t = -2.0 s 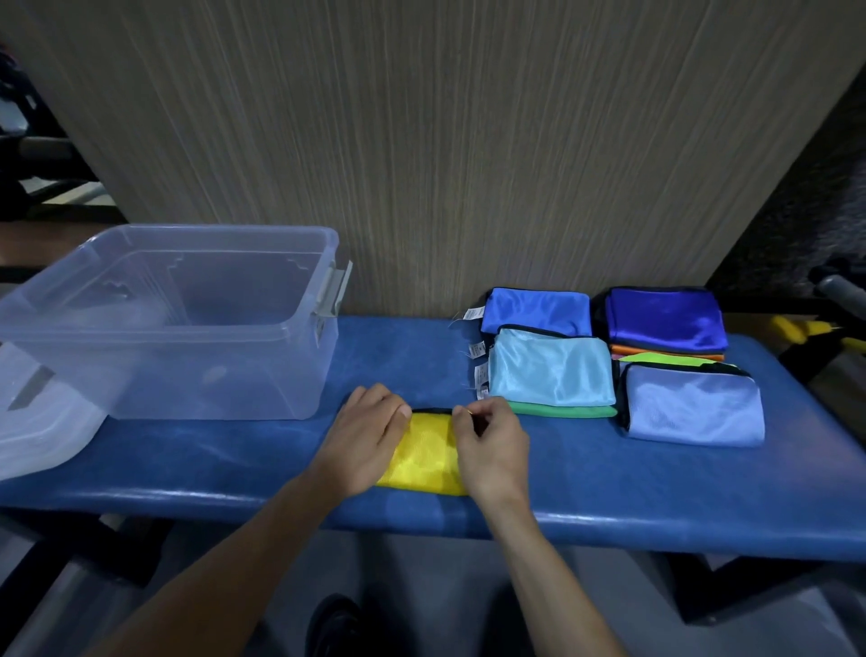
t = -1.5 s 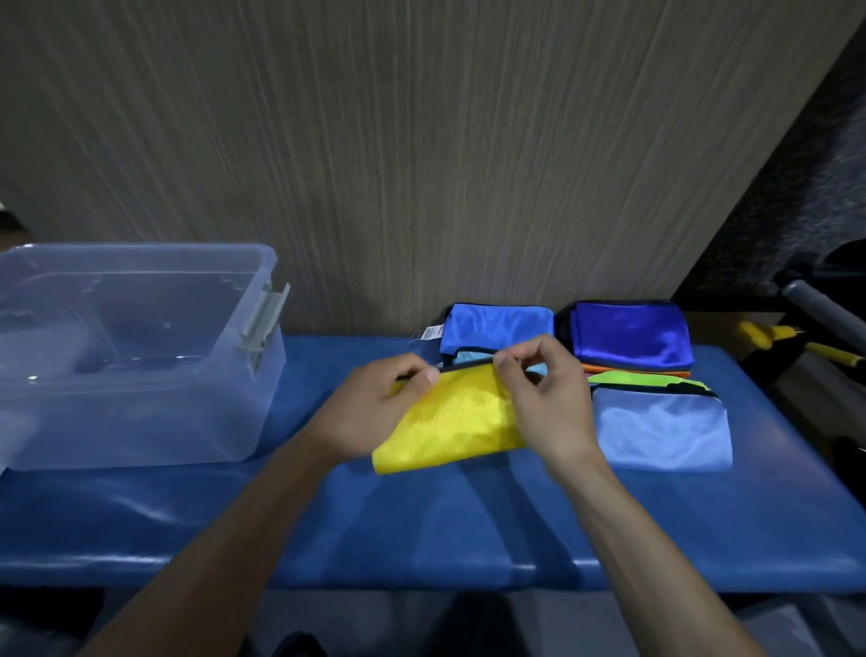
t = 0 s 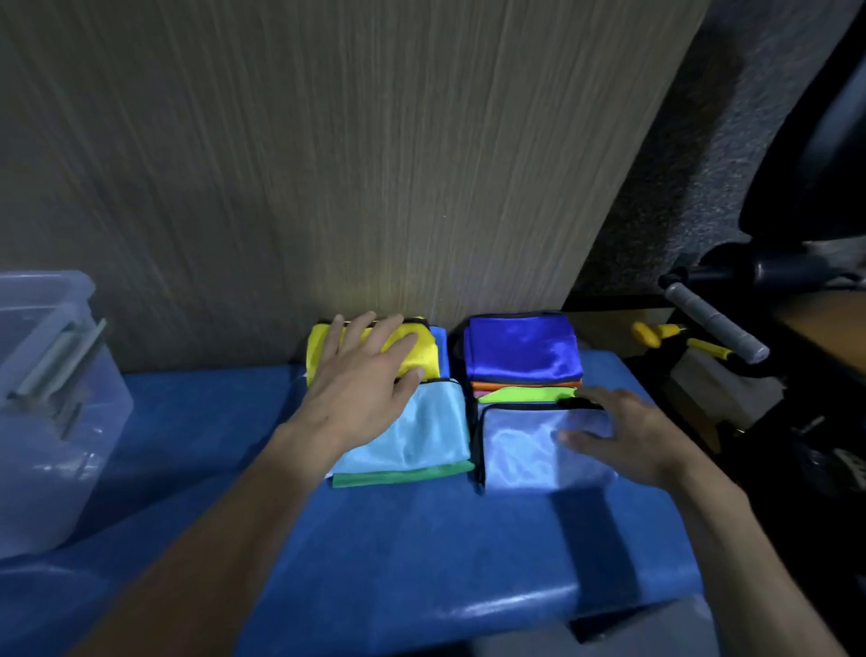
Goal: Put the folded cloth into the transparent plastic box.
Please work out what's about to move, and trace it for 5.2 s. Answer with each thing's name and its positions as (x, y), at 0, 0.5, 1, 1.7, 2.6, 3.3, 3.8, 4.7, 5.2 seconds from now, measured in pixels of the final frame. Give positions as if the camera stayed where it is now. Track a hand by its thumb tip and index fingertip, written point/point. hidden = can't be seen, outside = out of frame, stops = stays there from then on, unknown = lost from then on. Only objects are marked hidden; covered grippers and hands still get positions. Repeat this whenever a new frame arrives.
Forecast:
cloth stack with periwinkle top: (544, 446) (555, 440) (553, 418) (582, 413) (530, 339) (522, 341) (584, 284) outside outside
cloth stack with dark blue top: (522, 350) (522, 350) (522, 350) (522, 350) (522, 350) (531, 381) (599, 345) outside outside
transparent plastic box: (47, 406) (47, 406) (47, 406) (47, 406) (47, 406) (47, 406) (47, 406) (50, 413) (111, 415)
left hand: (417, 368)/(409, 342) (508, 483)/(527, 433) (527, 450)/(541, 406) (571, 460)/(574, 402) (502, 388)/(524, 335) (505, 399)/(518, 340) (535, 318)/(533, 295) outside outside
right hand: (557, 440)/(569, 404) (554, 434)/(573, 406) (558, 406)/(576, 401) (588, 383)/(629, 368) (536, 315)/(544, 341) (520, 336)/(531, 344) (585, 279)/(615, 262) outside outside

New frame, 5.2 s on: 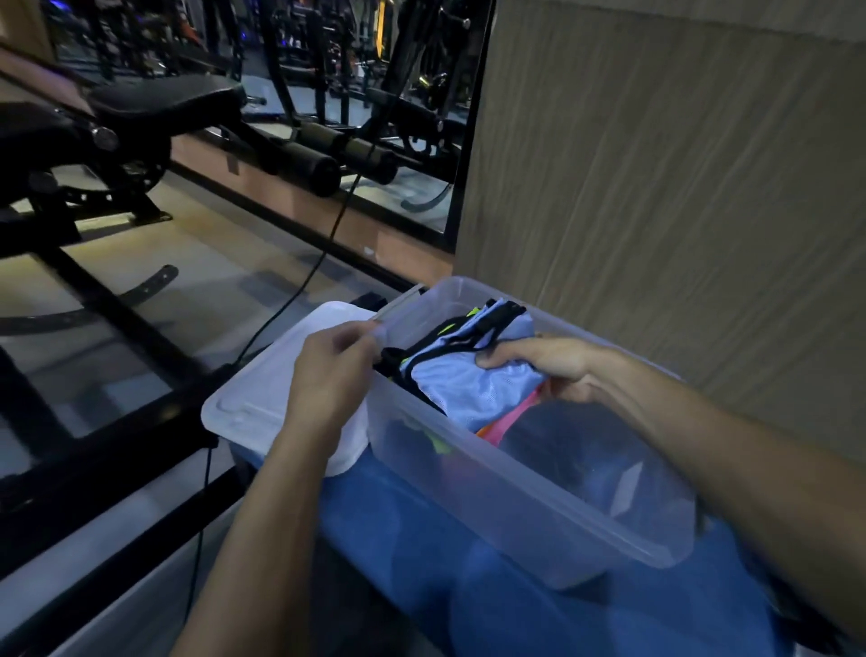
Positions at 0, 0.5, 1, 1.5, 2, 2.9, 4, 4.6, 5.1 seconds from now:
cloth stack with periwinkle top: (467, 373) (463, 398) (458, 391) (463, 412) (467, 389) (463, 390) (456, 394) (475, 396) (442, 380)
cloth stack with dark blue top: (507, 420) (493, 436) hidden hidden hidden (502, 443) hidden (512, 442) (519, 447)
transparent plastic box: (528, 440) (542, 462) (540, 455) (545, 458) (542, 454) (547, 457) (547, 457) (531, 446) (531, 446)
left hand: (378, 338)/(388, 354) (383, 345)/(391, 361) (385, 334)/(398, 353) (384, 342)/(392, 358) (384, 340)/(397, 355) (388, 350)/(407, 360) (401, 344)/(398, 328) (453, 363)/(466, 353) (728, 466)/(731, 465)
right hand: (478, 377)/(470, 364) (448, 395)/(472, 403) (419, 395)/(450, 370) (422, 371)/(462, 342) (484, 424)/(438, 394) (454, 389)/(427, 381) (421, 420)/(437, 378) (457, 390)/(454, 351) outside

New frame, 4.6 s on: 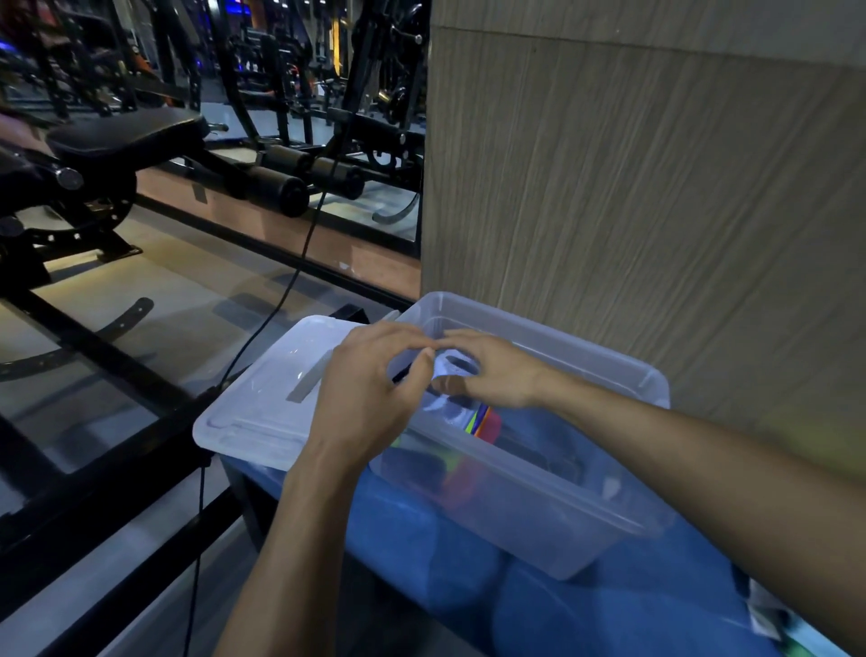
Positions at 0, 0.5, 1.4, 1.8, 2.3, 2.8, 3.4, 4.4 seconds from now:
yellow cloth: hidden outside outside outside outside outside hidden (565, 484)
cloth stack with turquoise top: (809, 637) (809, 637) (852, 643) outside outside outside outside (532, 401)
cloth stack with dark blue top: (484, 424) (491, 428) (504, 434) (504, 434) (504, 434) (504, 434) (504, 434) hidden
left hand: (420, 355)/(431, 345) (655, 414)/(660, 414) (837, 637)/(824, 624) outside/(863, 495) (864, 558)/outside (842, 543)/outside outside (497, 380)/(522, 388)
right hand: (430, 382)/(425, 348) (809, 448)/(797, 435) outside outside outside (865, 502)/(843, 521) outside (520, 413)/(520, 432)

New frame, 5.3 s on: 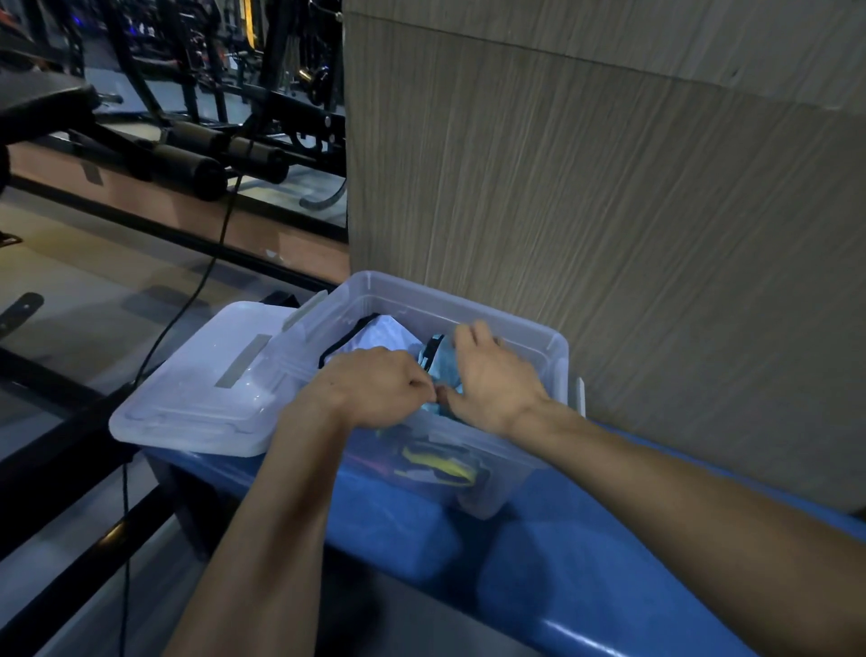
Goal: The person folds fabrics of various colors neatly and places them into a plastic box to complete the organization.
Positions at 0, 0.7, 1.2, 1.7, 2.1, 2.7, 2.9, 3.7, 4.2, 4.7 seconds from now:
yellow cloth: (440, 463) (589, 564) stops
cloth stack with turquoise top: (453, 373) (452, 380) (526, 397) (526, 397) (526, 397) (526, 397) (526, 397) (526, 397) hidden hidden
transparent plastic box: (426, 396) (426, 396) (426, 396) (470, 407) (494, 417) (520, 448) (571, 490) (579, 531) stops
translucent white box lid: (226, 377) (226, 377) (226, 377) (226, 377) (226, 377) (263, 354) (263, 373) (627, 379) (557, 404) (541, 406)
left hand: (427, 382)/(429, 405) (381, 347)/(414, 360) (320, 328)/(327, 304) (353, 351)/(339, 318) (330, 470)/(276, 410) (205, 445)/(227, 393) (143, 334)/(153, 293) (505, 547)/(578, 511) (433, 472)/(469, 435) (483, 412)/(424, 381)
right hand: (437, 385)/(456, 347) (425, 433)/(424, 356) (409, 400)/(418, 347) (462, 425)/(502, 446) (477, 434)/(465, 406) (525, 470)/(516, 457) (577, 520)/(556, 490) (767, 449)/(743, 420) (774, 509)/(776, 509) (726, 476)/(750, 524)

